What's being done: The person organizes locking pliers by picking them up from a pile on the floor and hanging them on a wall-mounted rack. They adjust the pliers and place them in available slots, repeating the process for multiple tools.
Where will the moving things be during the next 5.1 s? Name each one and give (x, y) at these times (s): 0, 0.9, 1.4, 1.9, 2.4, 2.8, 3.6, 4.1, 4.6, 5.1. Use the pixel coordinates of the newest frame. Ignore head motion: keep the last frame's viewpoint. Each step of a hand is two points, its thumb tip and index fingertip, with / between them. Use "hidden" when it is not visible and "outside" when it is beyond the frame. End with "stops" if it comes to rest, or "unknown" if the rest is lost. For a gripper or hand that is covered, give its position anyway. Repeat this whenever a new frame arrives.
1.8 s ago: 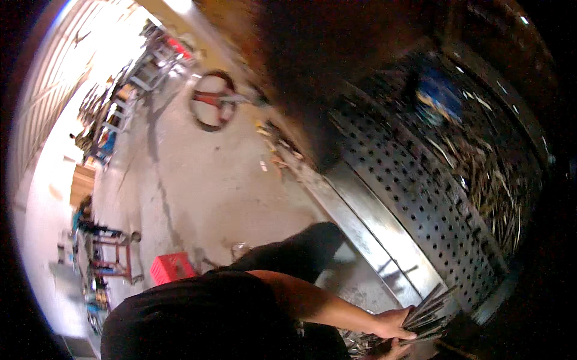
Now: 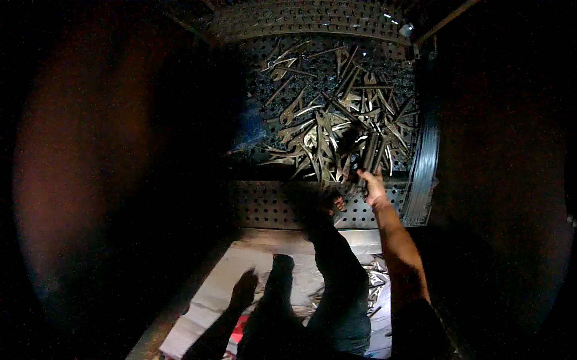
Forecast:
left hand: (254, 283)/(260, 271) (193, 287)/(193, 278) (188, 266)/(188, 257) (171, 259)/(168, 247) (142, 246)/(135, 231) (158, 248)/(150, 233) (88, 159)/(91, 126) (188, 98)/(193, 80) (162, 95)/(175, 75) (157, 71)/(170, 48)
right hand: (363, 173)/(376, 163) (330, 249)/(326, 243) (314, 283)/(323, 281) (326, 280)/(324, 260) (315, 222)/(320, 212) (310, 260)/(313, 252) (298, 259)/(291, 253) (284, 201)/(284, 201) (274, 156)/(276, 157) (273, 122)/(274, 119)

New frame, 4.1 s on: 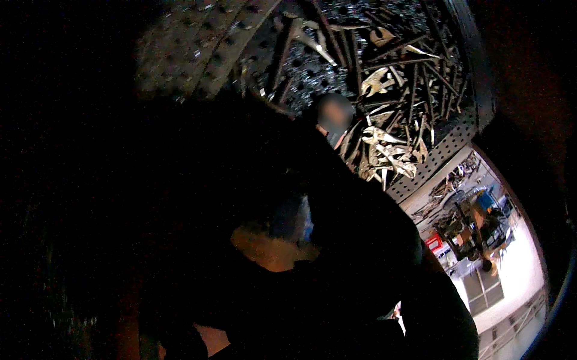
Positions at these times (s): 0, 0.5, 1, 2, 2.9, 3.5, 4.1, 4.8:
silver locking pliers: (386, 146) (386, 146) (386, 146) (372, 132) (100, 227) (125, 206) (106, 220) (120, 201)
left hand: (203, 223)/(193, 195) (183, 233)/(175, 202) (162, 201)/(150, 175) (166, 198)/(157, 174) (184, 279)/(113, 230) (144, 193)/(154, 169) (116, 201)/(145, 199) (163, 192)/(176, 194)
right hand: (369, 198)/(370, 195) (333, 156)/(336, 153) (308, 128)/(307, 120) (375, 149)/(380, 141) (206, 248)/(203, 220) (174, 204)/(165, 170) (159, 231)/(159, 164) (179, 199)/(157, 187)

